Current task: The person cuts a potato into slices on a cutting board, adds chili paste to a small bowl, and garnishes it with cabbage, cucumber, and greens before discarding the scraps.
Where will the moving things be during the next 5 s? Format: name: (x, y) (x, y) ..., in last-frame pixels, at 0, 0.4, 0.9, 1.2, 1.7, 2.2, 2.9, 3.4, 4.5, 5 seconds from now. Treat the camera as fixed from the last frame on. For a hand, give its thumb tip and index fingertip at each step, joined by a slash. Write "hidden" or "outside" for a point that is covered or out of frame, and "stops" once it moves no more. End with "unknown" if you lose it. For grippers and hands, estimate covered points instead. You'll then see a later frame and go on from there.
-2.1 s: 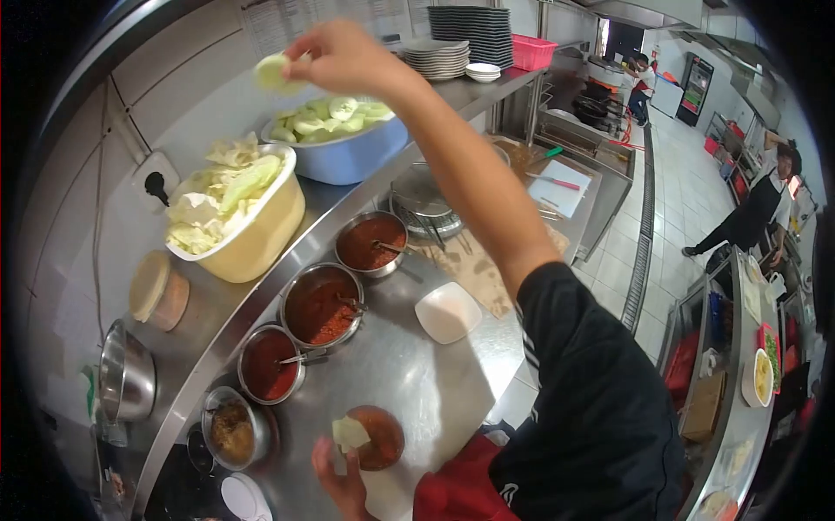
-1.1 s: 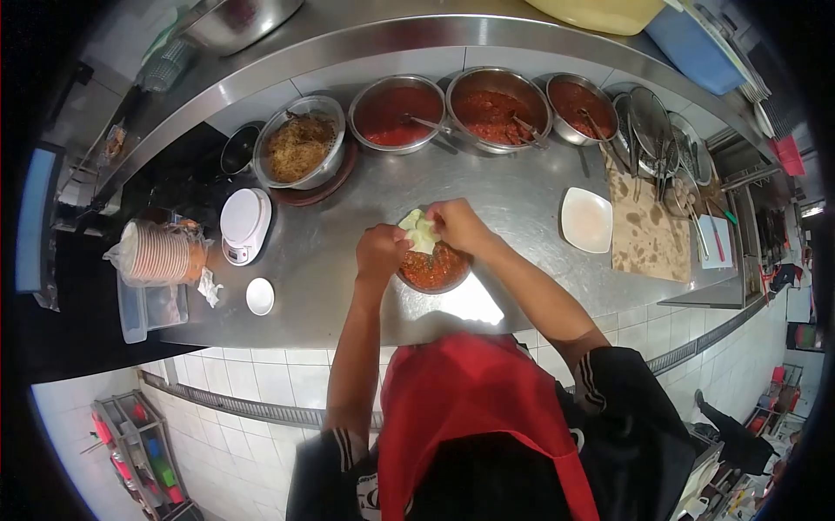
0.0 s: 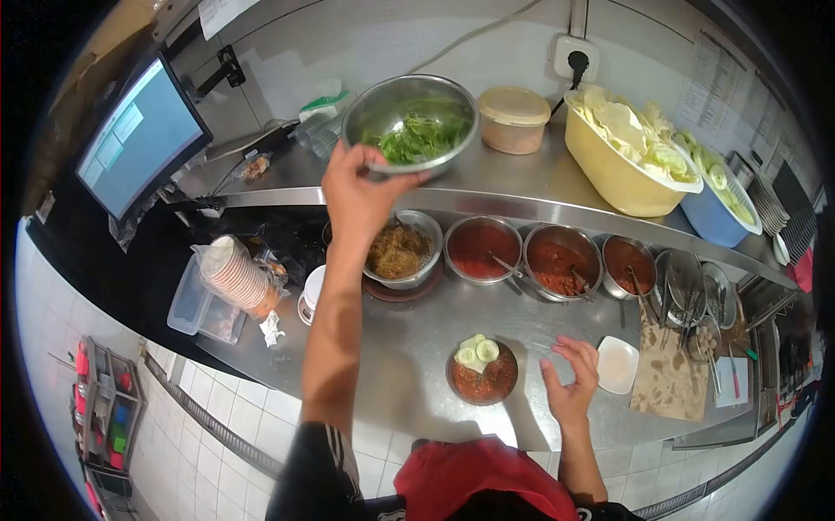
steel mixing bowl: (411, 125) (450, 304) (455, 352) (466, 356) (473, 359) (471, 362) (461, 364) (438, 369) (466, 371) (468, 373)
leafy green herbs: (415, 138) (448, 315) (446, 356) (453, 357) (470, 361) (466, 369) (457, 369) (437, 374) (452, 372) (454, 376)
left hand: (415, 171)/(378, 169) (439, 364)/(415, 354) (442, 400)/(427, 394) (450, 401)/(436, 394) (458, 404)/(442, 394) (455, 406)/(442, 396) (452, 405)/(434, 396) (429, 411)/(413, 402) (454, 409)/(439, 402) (453, 410)/(440, 404)
right hand: (546, 361)/(554, 351) (557, 351)/(564, 340) (491, 370)/(487, 357) (490, 359)/(486, 347) (498, 337)/(495, 327) (496, 339)/(489, 335) (507, 341)/(516, 325) (474, 344)/(479, 333) (470, 380)/(474, 370) (468, 358)/(469, 350)

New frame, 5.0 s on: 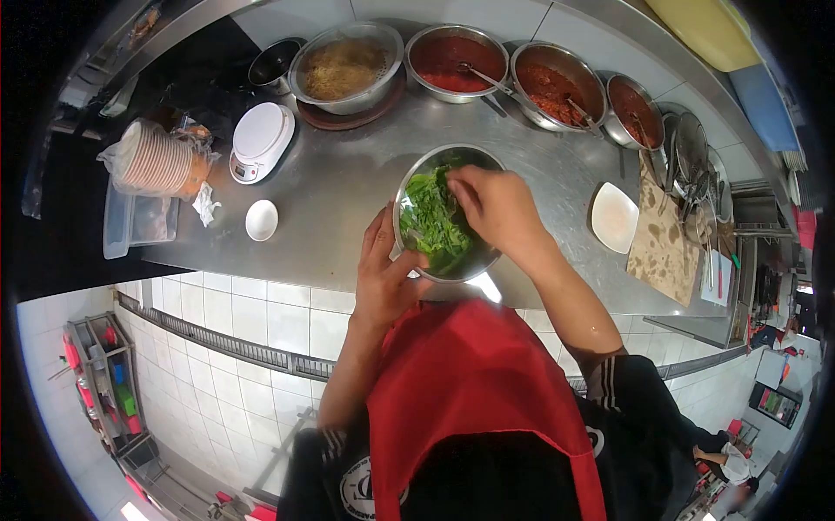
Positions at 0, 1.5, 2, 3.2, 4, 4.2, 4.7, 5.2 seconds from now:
steel mixing bowl: (451, 212) (459, 211) (467, 212) (639, 409) (652, 456) (670, 454) (694, 454) (704, 460)
leafy green herbs: (434, 218) (449, 222) (444, 209) (603, 386) hidden hidden hidden hidden
left hand: (436, 267)/(418, 260) (445, 263)/(427, 255) (449, 266)/(431, 257) (609, 410)/(617, 409) (647, 449)/(651, 451) (667, 447)/(671, 448) (691, 451)/(696, 448) (700, 459)/(705, 457)
right hand: (453, 191)/(454, 179) (474, 196)/(468, 178) (467, 243)/(454, 229) (630, 403)/(635, 391) (653, 450)/(641, 447) (673, 448)/(663, 444) (698, 453)/(693, 451) (703, 460)/(700, 459)

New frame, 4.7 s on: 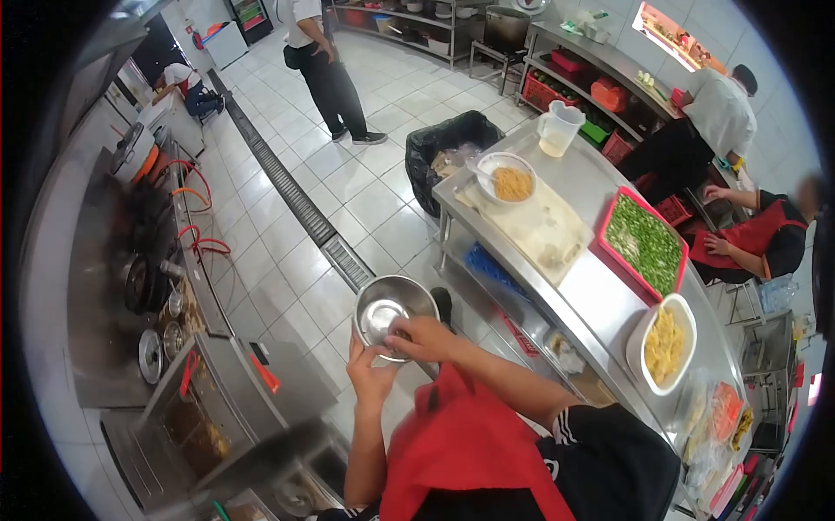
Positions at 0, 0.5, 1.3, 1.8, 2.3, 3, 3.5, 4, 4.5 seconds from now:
steel mixing bowl: (395, 315) (361, 159) (408, 98) (426, 112) (455, 133) (477, 121) (459, 155) (459, 164) (295, 151)
leafy green herbs: hidden hidden (442, 111) (459, 145) hidden hidden hidden (449, 156) (449, 156)
left hand: (402, 355)/(388, 353) (368, 183)/(353, 178) (399, 107)/(396, 99) (419, 116)/(412, 110) (441, 114)/(446, 139) (420, 115)/(421, 123) (338, 158)/(331, 164) (308, 208)/(301, 224) (263, 190)/(278, 197)
right hand: (389, 342)/(397, 339) (361, 159)/(367, 165) (450, 94)/(448, 101) (465, 133)/(468, 142) (471, 134)/(468, 137) (492, 125)/(484, 121) (482, 154)/(477, 160) (479, 152)/(479, 163) (293, 161)/(296, 160)

